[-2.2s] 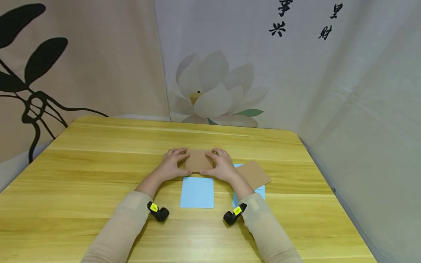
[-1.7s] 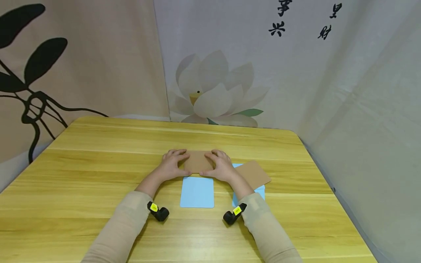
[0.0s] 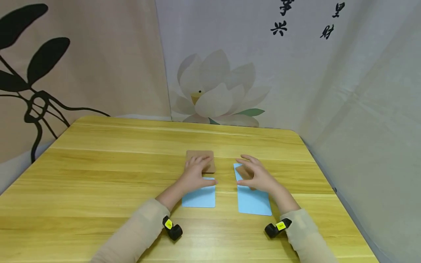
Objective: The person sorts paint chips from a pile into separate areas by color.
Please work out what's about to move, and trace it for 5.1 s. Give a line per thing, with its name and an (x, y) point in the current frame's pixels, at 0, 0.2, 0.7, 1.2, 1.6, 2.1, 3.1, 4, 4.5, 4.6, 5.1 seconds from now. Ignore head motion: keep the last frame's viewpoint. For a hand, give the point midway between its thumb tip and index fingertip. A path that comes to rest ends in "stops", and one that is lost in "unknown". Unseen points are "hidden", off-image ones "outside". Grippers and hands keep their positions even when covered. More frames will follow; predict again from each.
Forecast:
brown square paint chip: (253, 175) (253, 175) (253, 175) (255, 175) (256, 175) (256, 174) (255, 174) (240, 173) (227, 171) (223, 170) (209, 165)
left hand: (211, 169) (219, 173) (232, 176) (242, 176) (246, 177) (245, 178) (244, 179) (229, 176) (216, 174) (213, 173) (198, 166)
right hand: (233, 171) (239, 171) (252, 174) (255, 175) (256, 175) (255, 176) (253, 176) (240, 174) (227, 172) (224, 171) (209, 165)

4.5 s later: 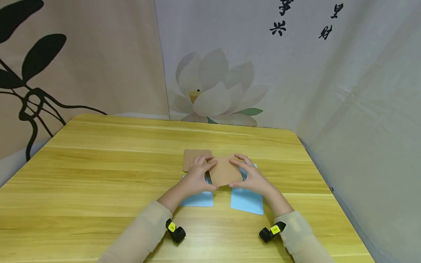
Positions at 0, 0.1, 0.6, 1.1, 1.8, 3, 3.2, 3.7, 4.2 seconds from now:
brown square paint chip: (226, 171) (221, 169) (207, 164) (201, 159) (198, 161) stops
light blue square paint chip: (247, 197) (247, 197) (247, 197) (245, 195) stops
left hand: (214, 173) (211, 172) (197, 166) (191, 161) (187, 161) (188, 161) (191, 160) (204, 164) (216, 169)
right hand: (225, 172) (222, 171) (207, 165) (201, 160) (198, 161) unknown

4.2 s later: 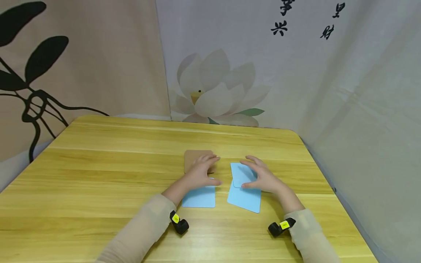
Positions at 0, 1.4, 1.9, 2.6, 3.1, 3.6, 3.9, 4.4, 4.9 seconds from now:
light blue square paint chip: (245, 175) (247, 174) (247, 175) (245, 171) (237, 173) (224, 179) (215, 183) (203, 188) (199, 190)
left hand: (217, 170) (235, 175) (235, 176) (232, 173) (225, 175) (211, 181) (203, 186) (190, 191) (187, 193)
right hand: (236, 173) (249, 176) (249, 176) (248, 173) (240, 175) (227, 181) (219, 185) (206, 190) (203, 192)

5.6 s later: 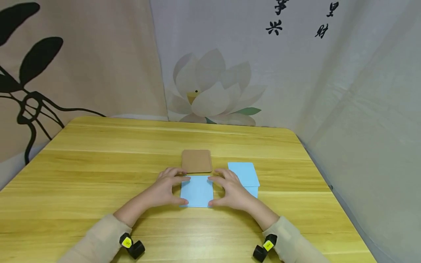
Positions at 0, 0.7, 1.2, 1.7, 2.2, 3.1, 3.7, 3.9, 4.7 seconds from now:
light blue square paint chip: (243, 175) (243, 175) (243, 175) (243, 175) (245, 175) (245, 176) (245, 178) (245, 177) (230, 180)
left hand: (186, 190) (203, 186) (221, 182) (230, 176) (233, 175) (233, 177) (233, 179) (233, 179) (218, 182)
right hand: (204, 190) (225, 184) (233, 180) (241, 177) (244, 175) (244, 176) (244, 178) (244, 178) (229, 182)

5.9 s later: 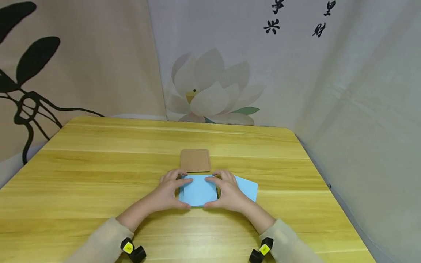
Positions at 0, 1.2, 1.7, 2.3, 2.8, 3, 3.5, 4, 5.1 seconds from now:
left hand: (189, 193) (185, 193) (191, 192) (210, 190) (225, 190) (227, 190) (229, 191) (229, 192) (231, 194)
right hand: (200, 192) (198, 192) (210, 193) (227, 196) (238, 196) (241, 197) (244, 197) stops

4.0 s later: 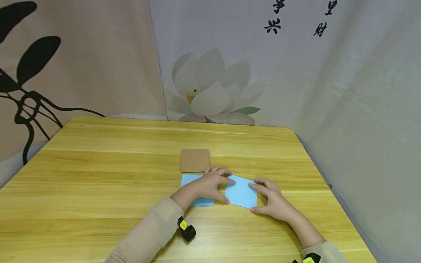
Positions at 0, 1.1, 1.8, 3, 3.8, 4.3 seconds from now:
light blue square paint chip: (241, 191) (243, 192) (242, 192) (209, 191) (196, 190) (195, 191)
left hand: (229, 192) (231, 194) (231, 194) (198, 194) (184, 193) (183, 194)
right hand: (245, 197) (245, 195) (245, 195) (214, 193) (201, 192) (200, 193)

